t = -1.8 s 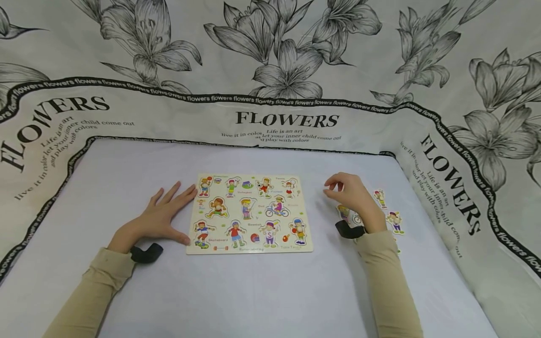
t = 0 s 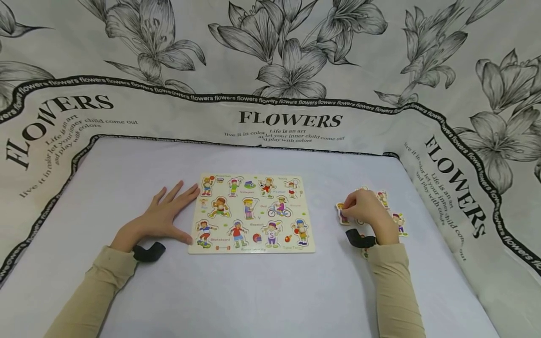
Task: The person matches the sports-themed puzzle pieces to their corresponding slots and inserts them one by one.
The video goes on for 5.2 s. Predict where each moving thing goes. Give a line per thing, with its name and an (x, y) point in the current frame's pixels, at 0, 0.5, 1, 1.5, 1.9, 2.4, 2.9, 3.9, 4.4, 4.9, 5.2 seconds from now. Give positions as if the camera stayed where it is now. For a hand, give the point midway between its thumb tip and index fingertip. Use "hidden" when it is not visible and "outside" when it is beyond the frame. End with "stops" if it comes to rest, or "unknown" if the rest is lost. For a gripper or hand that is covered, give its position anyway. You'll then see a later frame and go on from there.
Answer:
golfer puzzle piece: (343, 213) (334, 210) (322, 203) (303, 198) (289, 196) (272, 197) (256, 201) (249, 206) stops
right hand: (350, 210) (341, 208) (329, 202) (311, 198) (297, 196) (281, 196) (267, 200) (259, 208) (258, 209) (257, 207) (267, 194)

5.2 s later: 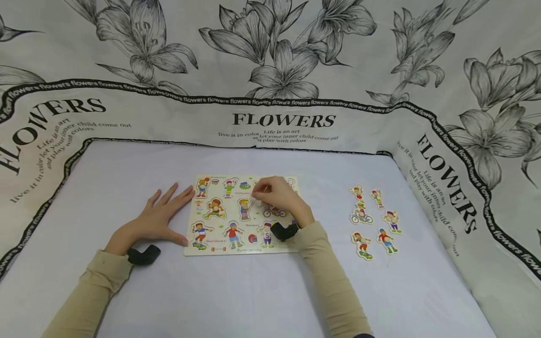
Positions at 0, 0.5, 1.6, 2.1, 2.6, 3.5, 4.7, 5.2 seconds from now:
tennis player puzzle piece: (358, 194) (358, 194) (359, 192) (358, 193) (353, 192) (337, 182) (316, 183) (307, 183)
right hand: (262, 194) (311, 172) (368, 187) (369, 193) (363, 191) (344, 180) (323, 181) (314, 180)

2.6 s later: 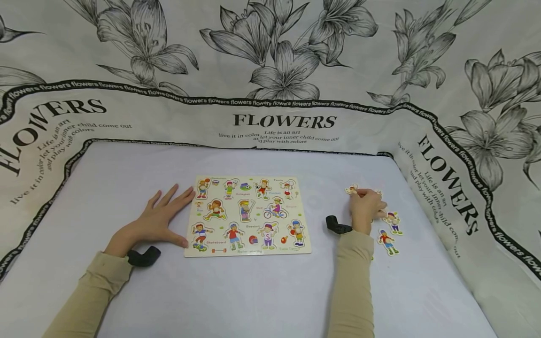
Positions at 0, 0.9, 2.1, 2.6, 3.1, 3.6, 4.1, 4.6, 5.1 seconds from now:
tennis player puzzle piece: (353, 193) (338, 183) (317, 184) (308, 184) (295, 185) (287, 190) stops
right hand: (364, 192) (345, 181) (324, 181) (315, 181) (302, 183) (297, 187) stops

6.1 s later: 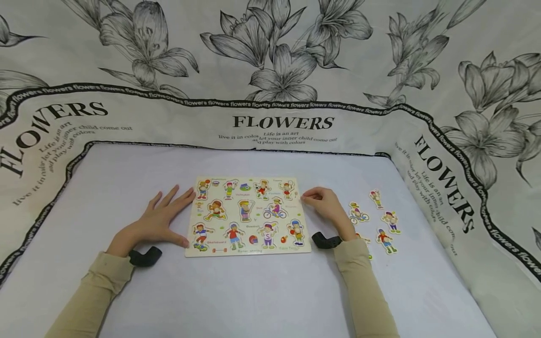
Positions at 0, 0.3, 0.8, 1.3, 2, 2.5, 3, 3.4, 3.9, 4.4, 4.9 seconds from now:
cyclist puzzle piece: (358, 214) (358, 214) (358, 214) (358, 214) (357, 214) (353, 213) (343, 206) (328, 199) (308, 198) (288, 201) (275, 207)
right hand: (312, 197) (321, 203) (345, 206) (366, 211) (364, 213) (362, 212) (351, 205) (337, 200) (316, 199) (296, 202) (284, 207)

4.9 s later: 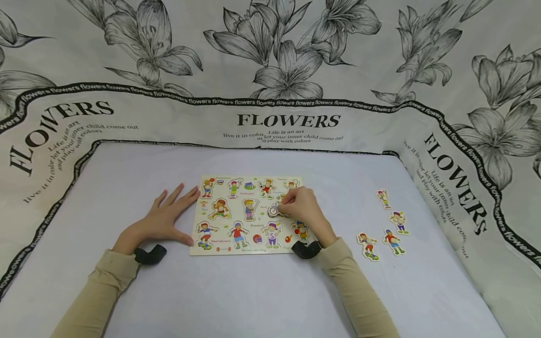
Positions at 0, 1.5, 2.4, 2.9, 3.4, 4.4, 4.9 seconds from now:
right hand: (289, 207) (286, 207) (286, 207) (292, 205) (315, 205) (366, 225) (375, 241)

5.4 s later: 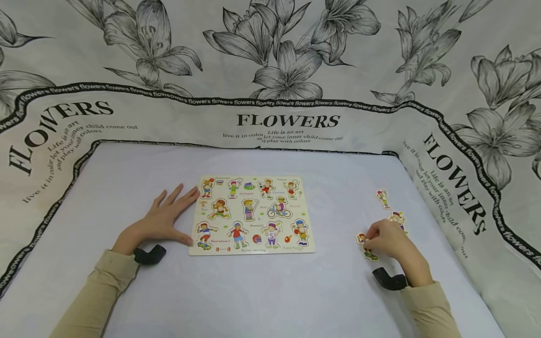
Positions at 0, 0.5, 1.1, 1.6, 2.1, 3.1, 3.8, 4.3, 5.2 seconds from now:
skateboarder puzzle piece: (368, 246) (368, 246) (367, 246) (364, 243) (354, 237) (331, 225) (308, 219) (288, 216) (247, 215)
right hand: (374, 244) (375, 244) (374, 242) (373, 239) (362, 234) (338, 221) (318, 215) (297, 213) (258, 212)

